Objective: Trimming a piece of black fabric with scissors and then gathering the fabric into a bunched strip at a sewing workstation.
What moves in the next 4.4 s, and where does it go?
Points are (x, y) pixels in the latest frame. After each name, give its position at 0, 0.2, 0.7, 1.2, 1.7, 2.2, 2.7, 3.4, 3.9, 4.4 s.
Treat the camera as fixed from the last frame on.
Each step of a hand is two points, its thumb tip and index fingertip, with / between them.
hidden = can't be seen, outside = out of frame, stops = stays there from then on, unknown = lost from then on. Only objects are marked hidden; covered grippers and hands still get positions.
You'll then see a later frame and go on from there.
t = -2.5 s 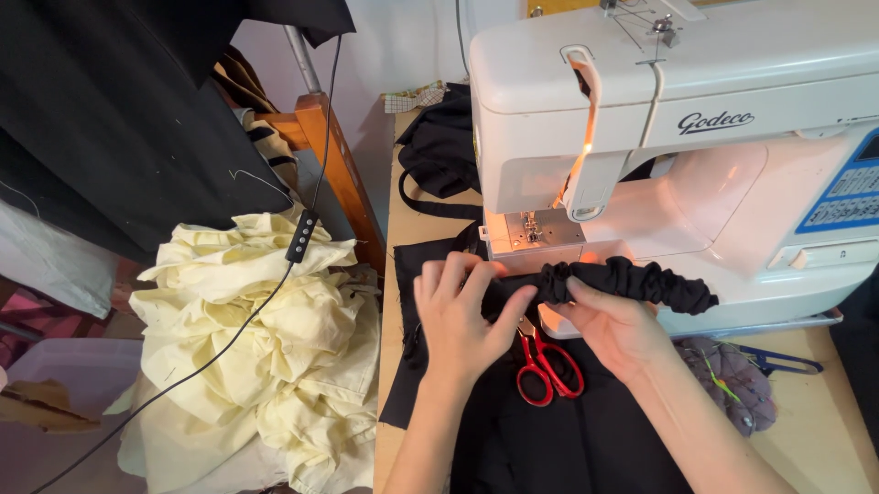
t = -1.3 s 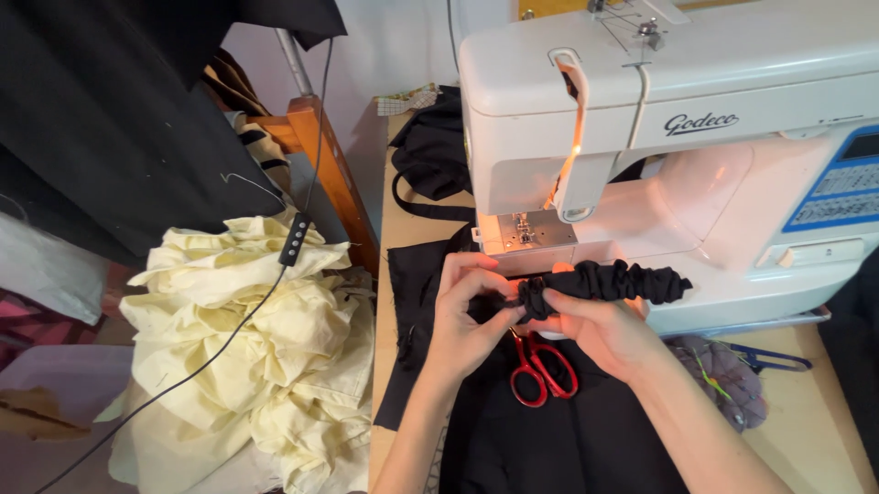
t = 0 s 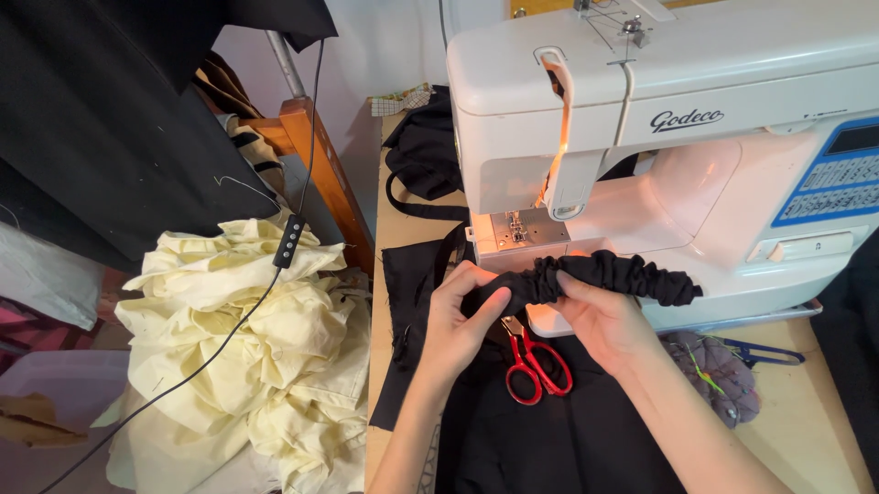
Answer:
gathered black fabric tube: (588, 274) (584, 276) (583, 280) (581, 276) (568, 287) (582, 278) (579, 286) (586, 290) (590, 298) (556, 265)
left hand: (512, 291)/(508, 296) (514, 296)/(505, 297) (519, 296)/(496, 297) (500, 287)/(495, 284) (506, 294)/(470, 280) (494, 285)/(483, 265) (502, 284)/(491, 274) (512, 284)/(491, 281) (504, 287)/(498, 279) (468, 269)/(466, 271)
right hand: (562, 276)/(559, 249) (552, 285)/(542, 255) (556, 287)/(549, 258) (561, 275)/(558, 250) (529, 300)/(510, 278) (547, 275)/(541, 285) (536, 282)/(527, 280) (540, 290)/(535, 258) (533, 278)/(545, 298) (542, 272)/(563, 267)

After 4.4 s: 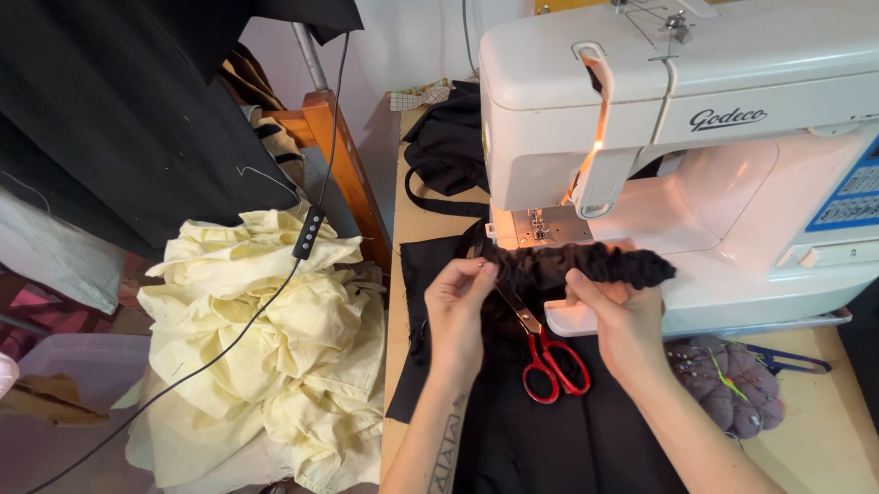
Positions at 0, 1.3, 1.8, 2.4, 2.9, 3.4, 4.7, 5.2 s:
gathered black fabric tube: (584, 263) (554, 330) (551, 281) (581, 302) (566, 290) (579, 302) (561, 309) (583, 322)
left hand: (494, 265)/(491, 267) (515, 268)/(510, 274) (480, 256)/(479, 262) (519, 274)/(510, 277) (475, 261)/(474, 270) (514, 270)/(509, 277) (496, 264)/(491, 274) (543, 281)/(539, 282)
right hand: (570, 270)/(591, 266) (536, 297)/(544, 277) (565, 290)/(583, 295) (552, 290)/(553, 280) (558, 294)/(584, 296) (550, 288)/(567, 297) (554, 290)/(565, 297) (547, 287)/(550, 294)

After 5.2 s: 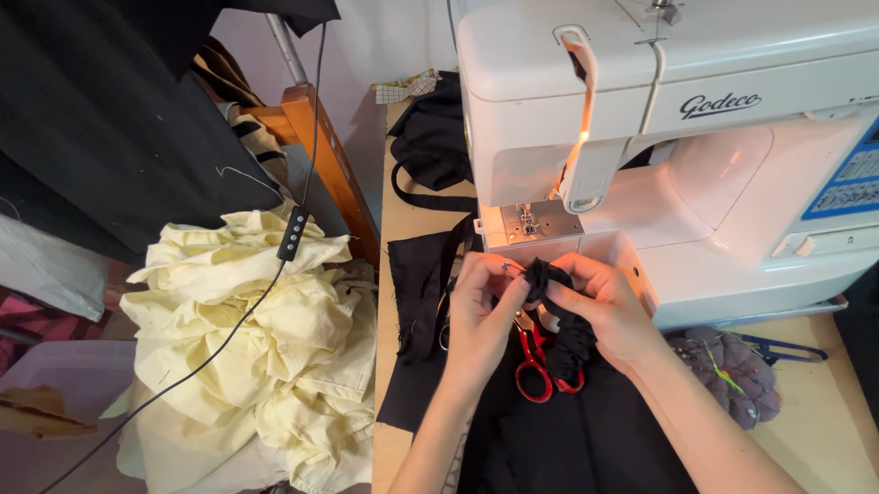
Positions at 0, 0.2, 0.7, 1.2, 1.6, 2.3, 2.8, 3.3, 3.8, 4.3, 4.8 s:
gathered black fabric tube: (571, 321) (567, 323) (519, 343) (537, 300) (530, 281) (531, 284) (540, 276) (531, 291) (540, 294) (527, 287) (535, 284)
left hand: (529, 279)/(525, 281) (535, 281)/(526, 287) (531, 286)/(529, 294) (553, 289)/(529, 326) (536, 291)/(502, 293) (524, 295)/(521, 301) (562, 301)/(535, 319) (534, 297)/(535, 293) (563, 309)/(511, 314) (490, 318)/(499, 302) (518, 317)/(497, 298)
right hand: (533, 285)/(537, 292) (531, 284)/(539, 285) (544, 269)/(538, 266) (572, 257)/(564, 269) (570, 251)/(561, 262) (575, 256)/(573, 274) (579, 255)/(572, 272) (569, 252)/(551, 259) (568, 260)/(561, 271) (561, 268)/(555, 265) (581, 260)/(571, 255)

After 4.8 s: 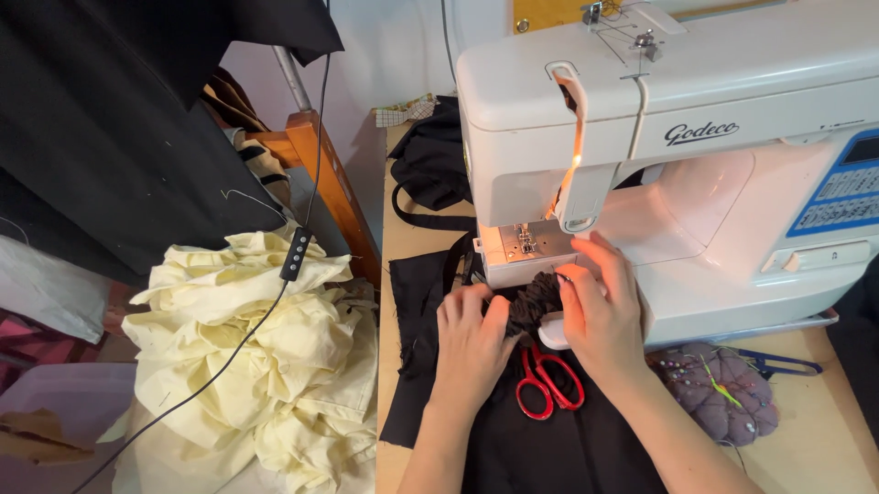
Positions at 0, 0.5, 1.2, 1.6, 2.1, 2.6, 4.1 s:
gathered black fabric tube: (532, 302) (531, 290) (532, 302) (530, 295) (520, 295) (526, 294) (499, 301)
left hand: (515, 334)/(495, 316) (485, 311)/(491, 302) (536, 314)/(516, 273) (501, 317)/(502, 311) (517, 296)/(518, 307) (515, 310)/(516, 302) (461, 284)/(465, 288)
right hand: (575, 277)/(565, 273) (582, 258)/(582, 256) (547, 284)/(551, 293) (594, 265)/(579, 257) (549, 293)/(545, 299) (579, 257)/(575, 253) (526, 314)/(526, 273)

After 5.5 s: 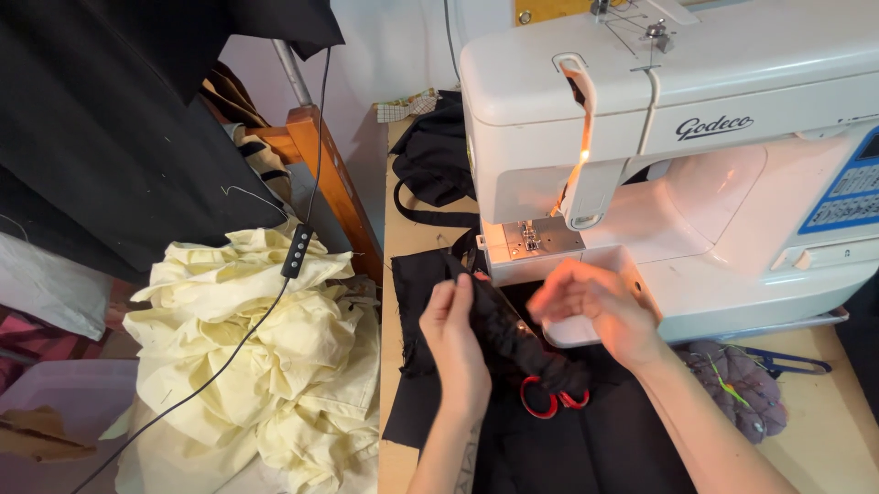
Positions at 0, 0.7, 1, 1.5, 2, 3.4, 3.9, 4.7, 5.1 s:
gathered black fabric tube: (511, 336) (533, 305) (534, 306) (536, 304) (536, 309) (542, 301) (506, 343) (538, 326) (526, 299)
left hand: (465, 279)/(458, 318) (497, 276)/(497, 290) (473, 277)/(487, 296) (441, 275)/(456, 298) (485, 278)/(489, 298) (446, 279)/(458, 266) (479, 273)/(499, 308) (543, 315)/(529, 324) (534, 309)/(520, 320)
right hand: (588, 289)/(546, 301) (526, 318)/(535, 308) (528, 317)/(538, 310) (532, 320)/(540, 309) (517, 333)/(524, 303) (577, 308)/(576, 290) (537, 295)/(525, 294) (558, 269)/(555, 295) (557, 265)/(575, 279)

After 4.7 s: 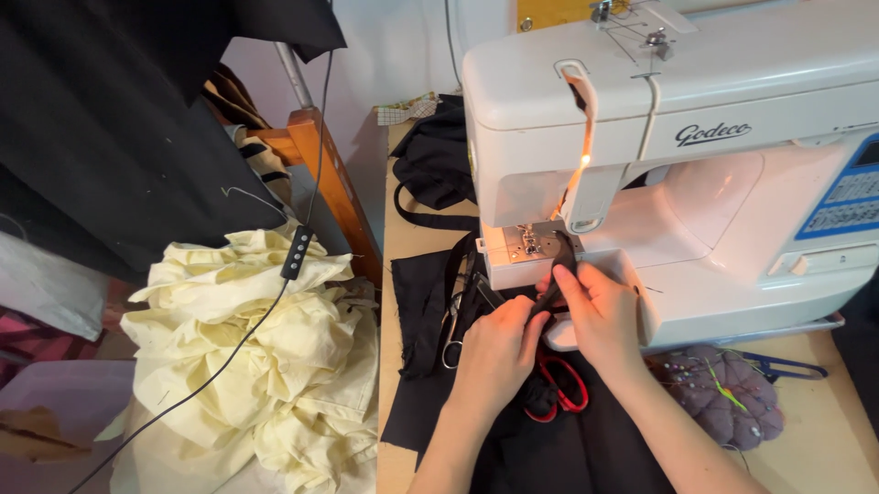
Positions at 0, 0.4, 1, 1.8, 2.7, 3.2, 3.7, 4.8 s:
gathered black fabric tube: (538, 329) (527, 302) (535, 299) (535, 303) (535, 312) (552, 307) (550, 300) (539, 303)
left hand: (543, 319)/(529, 327) (534, 312)/(521, 323) (519, 314)/(501, 326) (534, 307)/(525, 307) (570, 353)/(514, 297) (543, 330)/(527, 323) (520, 331)/(514, 311) (547, 328)/(514, 281)
right hand: (559, 273)/(555, 299) (558, 269)/(575, 283) (583, 259)/(590, 250) (539, 285)/(559, 290) (580, 273)/(576, 279) (590, 255)/(596, 293) (604, 256)/(592, 298) (561, 284)/(565, 316)

